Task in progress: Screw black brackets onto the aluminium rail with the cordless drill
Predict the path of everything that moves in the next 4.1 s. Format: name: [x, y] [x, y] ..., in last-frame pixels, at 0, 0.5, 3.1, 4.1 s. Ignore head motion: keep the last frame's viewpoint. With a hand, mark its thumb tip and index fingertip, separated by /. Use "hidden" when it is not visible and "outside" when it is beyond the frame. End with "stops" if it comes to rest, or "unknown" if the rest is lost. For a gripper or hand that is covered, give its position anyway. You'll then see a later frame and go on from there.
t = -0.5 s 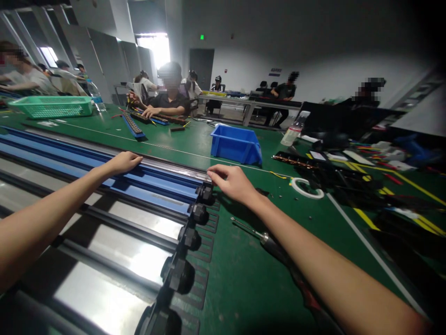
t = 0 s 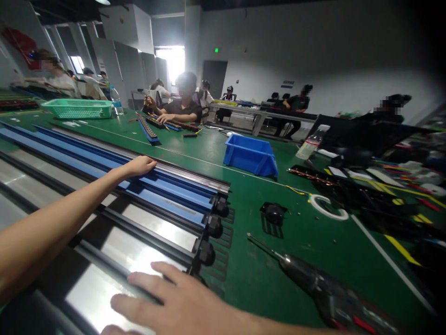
black plastic bracket: [273, 216] [273, 216] [273, 216] [259, 210]
left hand: [158, 164]/[152, 171] [157, 165]/[154, 170] [144, 175]/[142, 177] [143, 175]/[138, 178]
right hand: outside/[118, 325] outside/[133, 326] outside/[158, 305] [256, 216]/[252, 199]

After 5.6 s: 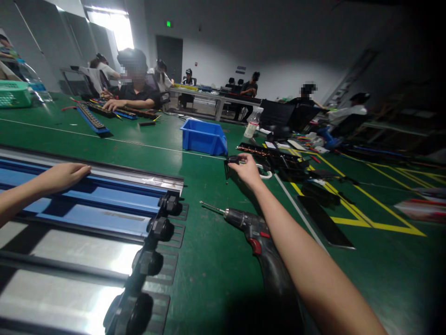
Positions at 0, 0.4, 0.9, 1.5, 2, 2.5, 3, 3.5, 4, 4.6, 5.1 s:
black plastic bracket: [232, 164] [230, 167] [234, 166] [233, 166] [205, 164] [191, 185] [188, 186] stops
right hand: [229, 164]/[238, 156] [229, 168]/[235, 154] [231, 170]/[235, 159] [231, 172]/[233, 159] [204, 170]/[206, 156] [192, 193]/[188, 177] [188, 196]/[184, 178] [191, 195]/[186, 174] [227, 179]/[229, 180] [215, 178]/[213, 181] [202, 198]/[199, 200]

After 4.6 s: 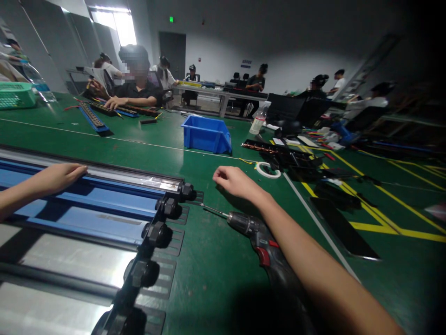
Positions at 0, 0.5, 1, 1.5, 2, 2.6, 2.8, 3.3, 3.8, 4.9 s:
black and red cordless drill: [264, 246] [264, 246] [264, 246] [264, 246] [264, 246] [264, 246] [264, 246] [264, 246] [264, 246] [275, 258]
right hand: [217, 180]/[215, 183] [202, 202]/[199, 204] [195, 197]/[203, 207] [198, 204]/[200, 208] [198, 205]/[201, 207] [203, 206]/[195, 205] [204, 205]/[194, 204] [205, 205]/[199, 208] [204, 209]/[205, 211] [270, 267]/[292, 289]

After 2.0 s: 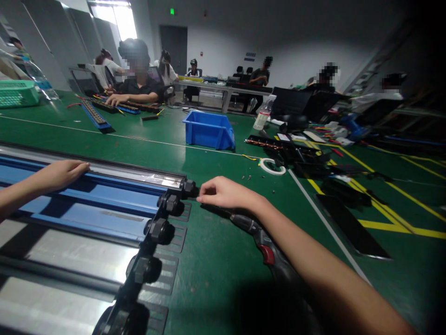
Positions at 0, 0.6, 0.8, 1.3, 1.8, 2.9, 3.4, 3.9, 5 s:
black and red cordless drill: [267, 247] [267, 247] [267, 247] [267, 247] [267, 247] [280, 257] [334, 235] [330, 221] [258, 195]
right hand: [200, 201]/[204, 204] [206, 202]/[197, 201] [206, 201]/[196, 200] [208, 201]/[201, 204] [206, 205]/[208, 207] [274, 264]/[297, 287] [363, 250]/[318, 228] [351, 206]/[322, 219] [256, 185]/[251, 202]

